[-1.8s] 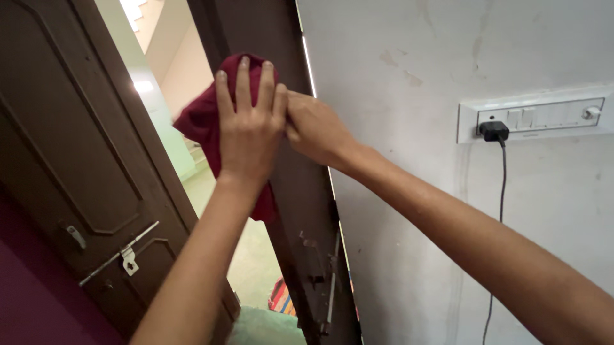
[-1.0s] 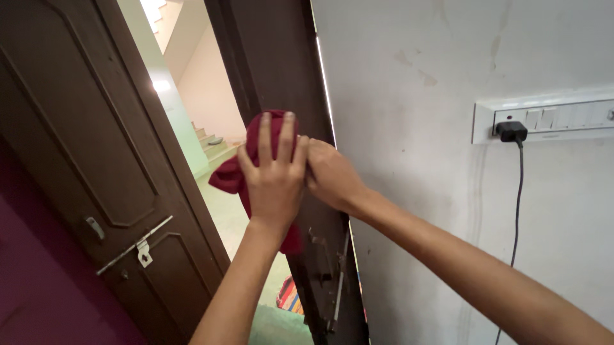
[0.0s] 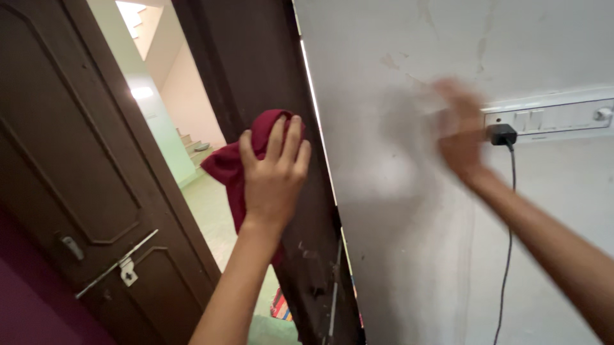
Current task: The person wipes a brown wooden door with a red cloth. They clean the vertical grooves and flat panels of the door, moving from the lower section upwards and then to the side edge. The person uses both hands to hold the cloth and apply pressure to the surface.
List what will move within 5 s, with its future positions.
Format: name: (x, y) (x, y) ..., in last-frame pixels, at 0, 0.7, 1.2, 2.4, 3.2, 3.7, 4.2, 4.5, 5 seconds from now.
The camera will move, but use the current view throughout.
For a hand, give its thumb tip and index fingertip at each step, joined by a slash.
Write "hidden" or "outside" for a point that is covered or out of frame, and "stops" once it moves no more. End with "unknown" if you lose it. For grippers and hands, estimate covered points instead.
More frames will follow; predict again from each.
red cloth: (253, 161) (252, 163) (254, 151) (255, 157) (237, 125) (257, 81) (260, 113) (329, 29) (326, 97)
brown wooden door: (278, 163) (295, 145) (279, 144) (269, 136) (293, 118) (310, 109) (298, 99) (300, 100) (298, 110)
left hand: (291, 160)/(298, 143) (296, 154)/(301, 152) (279, 147)/(272, 107) (228, 130)/(198, 110) (190, 82)/(202, 90) (194, 84)/(212, 89) (185, 79)/(198, 85) (194, 79)/(207, 88) (196, 80)/(211, 94)
right hand: (437, 114)/(441, 92) (584, 171)/(597, 145) (378, 116)/(372, 107) (261, 164)/(262, 144) (251, 150)/(241, 108) (267, 103)/(247, 93) (258, 130)/(250, 119) (326, 55)/(323, 29) (336, 107)/(308, 106)

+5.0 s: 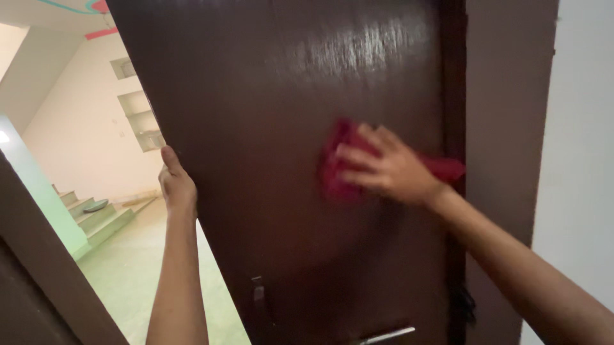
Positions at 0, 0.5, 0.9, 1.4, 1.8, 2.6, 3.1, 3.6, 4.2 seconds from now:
red cloth: (357, 163) (371, 229) (304, 160) (360, 177) (371, 172) (372, 158) (390, 170) (385, 195) (424, 183)
brown wooden door: (312, 177) (309, 181) (321, 176) (311, 178) (318, 171) (344, 150) (360, 137) (383, 141) (383, 141)
left hand: (163, 148)/(174, 161) (155, 144)/(182, 168) (193, 169)/(155, 154) (202, 160)/(176, 173) (206, 161)/(215, 175) unknown
right hand: (367, 173)/(339, 175) (382, 249)/(362, 245) (317, 186)/(293, 172) (367, 201)/(349, 189) (380, 199)/(362, 186) (378, 183)/(365, 160) (395, 180)/(397, 152) (382, 207)/(383, 182) (417, 193)/(447, 160)

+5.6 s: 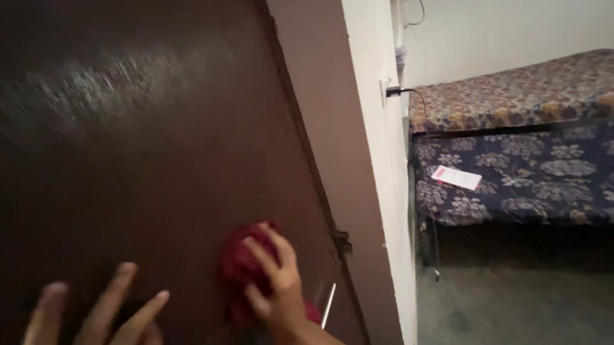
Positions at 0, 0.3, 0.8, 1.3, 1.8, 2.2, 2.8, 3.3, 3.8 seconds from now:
red cloth: (253, 268) (147, 296) (186, 284) (368, 265) (557, 171) (548, 198) (490, 195) (480, 251) (471, 317)
brown wooden door: (158, 192) (157, 199) (160, 206) (245, 144) (377, 135) (400, 125) (367, 103) (397, 160) (385, 289)
left hand: (185, 310)/(190, 271) (115, 324)/(104, 273) (107, 310)/(13, 274) (309, 251)/(264, 197) (508, 147)/(435, 82) (548, 91)/(484, 19) (455, 185)/(468, 142) (444, 252)/(416, 225) (455, 311)/(439, 281)
right hand: (243, 287)/(244, 242) (151, 341)/(118, 316) (198, 322)/(160, 281) (369, 305)/(365, 234) (534, 198)/(562, 139) (522, 203)/(551, 147) (475, 196)/(502, 152) (471, 252)/(489, 217) (463, 316)/(480, 299)

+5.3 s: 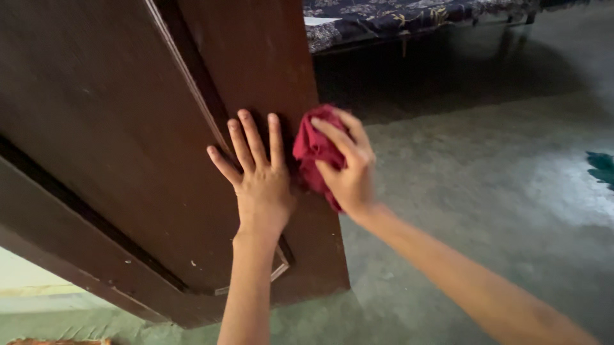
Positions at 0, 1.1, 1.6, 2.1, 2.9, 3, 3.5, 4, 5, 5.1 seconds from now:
red cloth: (320, 151) (329, 140) (323, 130) (313, 108) (300, 68) (296, 58) (308, 76) (279, 49) (266, 11) outside
brown wooden door: (168, 144) (168, 144) (157, 146) (128, 103) (130, 113) (130, 120) (108, 91) (65, 75) stops
left hand: (290, 176)/(268, 116) (303, 192)/(243, 136) (300, 191)/(241, 135) (309, 169)/(227, 127) (287, 104)/(215, 105) (291, 104)/(213, 105) (293, 119)/(204, 112) (297, 117)/(217, 115) (303, 163)/(260, 124) (301, 162)/(259, 122)
right hand: (319, 155)/(315, 118) (324, 138)/(332, 107) (316, 124)/(331, 89) (293, 90)/(313, 35) (297, 123)/(297, 61) (302, 117)/(293, 67) (309, 110)/(301, 73) (268, 96)/(262, 56) (256, 53)/(231, 43) outside

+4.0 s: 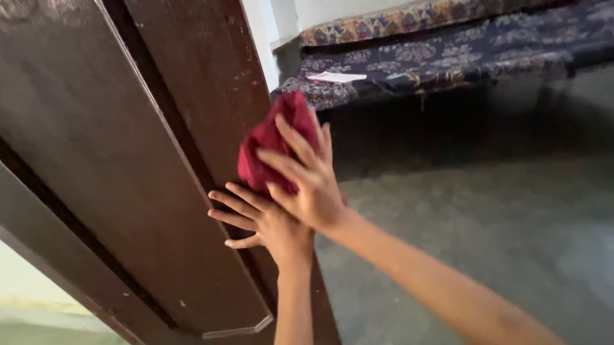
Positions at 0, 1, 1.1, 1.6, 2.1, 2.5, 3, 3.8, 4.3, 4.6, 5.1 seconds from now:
red cloth: (280, 146) (270, 119) (255, 62) (240, 108) (272, 111) (267, 146) (226, 148) (241, 160) (229, 120) (253, 211) (254, 174)
brown wooden door: (144, 168) (144, 168) (144, 168) (144, 168) (144, 168) (144, 168) (144, 168) (124, 176) (130, 169) (138, 161) (174, 194)
left hand: (305, 194)/(231, 188) (303, 239)/(265, 199) (299, 238)/(264, 199) (240, 160)/(206, 122) (294, 121)/(238, 76) (251, 128)/(257, 136) (197, 131)/(203, 123) (277, 166)/(289, 139) (254, 117)/(229, 101) (276, 198)/(255, 185) (275, 170)/(257, 155)
right hand: (268, 181)/(262, 152) (259, 149)/(239, 142) (239, 98)/(219, 89) (210, 117)/(190, 92) (314, 164)/(313, 145) (315, 193)/(298, 175) (253, 131)/(277, 65) (287, 129)/(271, 118) (294, 144)/(283, 160) (295, 141)/(292, 166) (293, 147)/(287, 159)

